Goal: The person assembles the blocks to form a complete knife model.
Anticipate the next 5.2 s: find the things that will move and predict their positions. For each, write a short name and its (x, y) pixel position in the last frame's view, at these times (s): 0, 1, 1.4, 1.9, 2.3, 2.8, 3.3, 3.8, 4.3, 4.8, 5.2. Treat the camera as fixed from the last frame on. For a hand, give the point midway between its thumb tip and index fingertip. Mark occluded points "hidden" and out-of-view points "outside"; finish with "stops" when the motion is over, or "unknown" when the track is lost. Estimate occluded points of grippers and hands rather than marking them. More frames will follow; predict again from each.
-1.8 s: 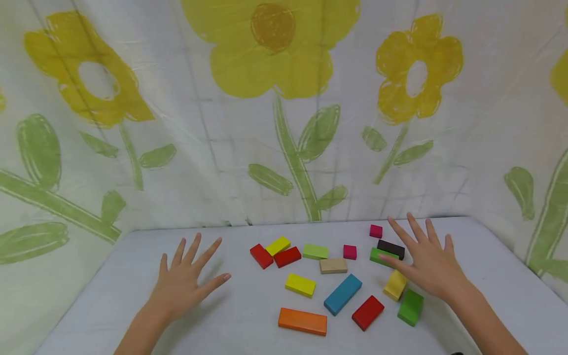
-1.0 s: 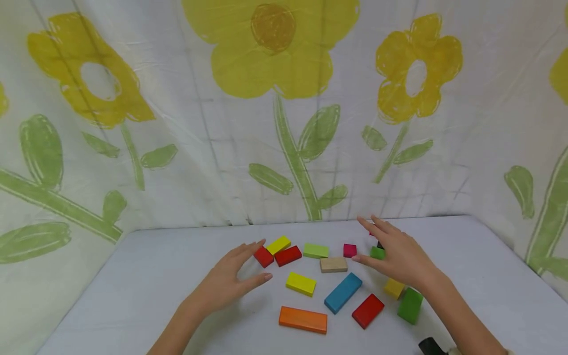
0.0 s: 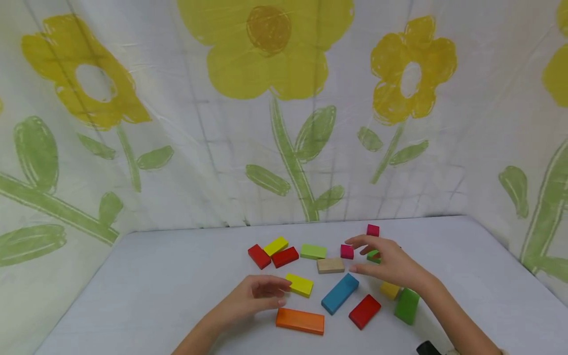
long orange block: (300, 321) (301, 321) (300, 321) (292, 312) (285, 299) (276, 286) (265, 284) (258, 283) (250, 281) (247, 283) (245, 283)
long blue block: (340, 294) (340, 294) (339, 296) (339, 296) (337, 296) (332, 296) (322, 296) (298, 298) (292, 283) (288, 282) (286, 282)
left hand: (285, 292) (295, 317) (295, 317) (287, 309) (280, 298) (271, 287) (261, 282) (254, 281) (245, 280) (242, 282) (241, 283)
right hand: (344, 258) (337, 288) (338, 292) (337, 294) (336, 296) (330, 296) (319, 295) (296, 296) (290, 285) (285, 283) (282, 283)

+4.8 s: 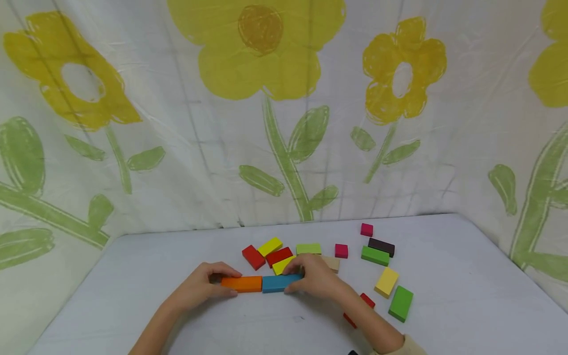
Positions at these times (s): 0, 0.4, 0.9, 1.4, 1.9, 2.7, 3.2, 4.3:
bright yellow block: (284, 265) (284, 265) (284, 265) (284, 265) (284, 265) (284, 264) (287, 264) (309, 274)
right hand: (279, 284) (277, 284) (277, 284) (278, 284) (282, 272) (280, 266) (282, 265) (304, 276)

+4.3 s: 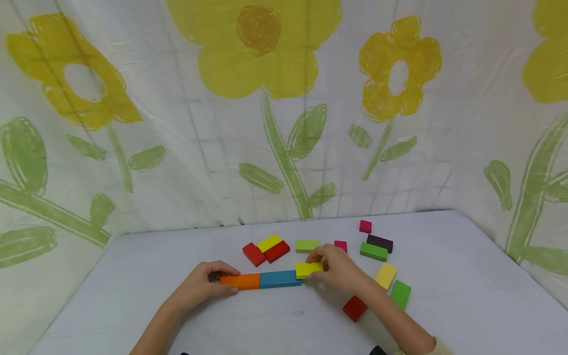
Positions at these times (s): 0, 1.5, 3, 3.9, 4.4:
right hand: (304, 272) (307, 277) (332, 286) (349, 307) (344, 300)

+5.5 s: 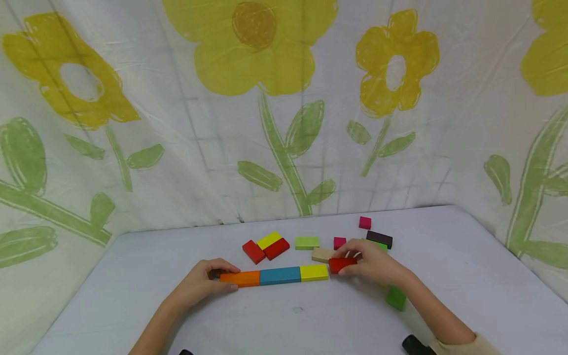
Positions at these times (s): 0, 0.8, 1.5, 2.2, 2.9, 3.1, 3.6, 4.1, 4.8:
right hand: (333, 266) (328, 270) (327, 270) (330, 269) (358, 267) (370, 267) (389, 285) (398, 297) (395, 300)

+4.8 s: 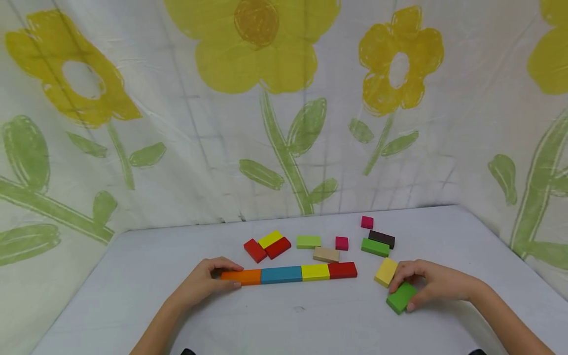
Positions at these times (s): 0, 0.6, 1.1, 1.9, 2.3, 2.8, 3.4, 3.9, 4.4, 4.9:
wide green block: (402, 297) (394, 285) (374, 260) (367, 258) (368, 265) stops
right hand: (397, 300) (390, 286) (368, 261) (359, 261) (361, 267) (361, 269) (359, 270) (359, 270) (358, 270) (364, 267)

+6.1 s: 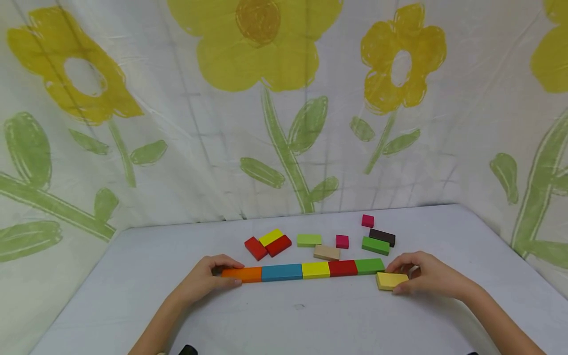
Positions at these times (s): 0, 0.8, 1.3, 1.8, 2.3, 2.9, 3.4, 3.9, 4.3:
pale yellow block: (392, 281) (373, 273) (350, 266) (326, 262) (302, 264) (291, 276) (288, 286) stops
right hand: (387, 282) (366, 274) (343, 267) (319, 263) (295, 266) (285, 277) (280, 286) stops

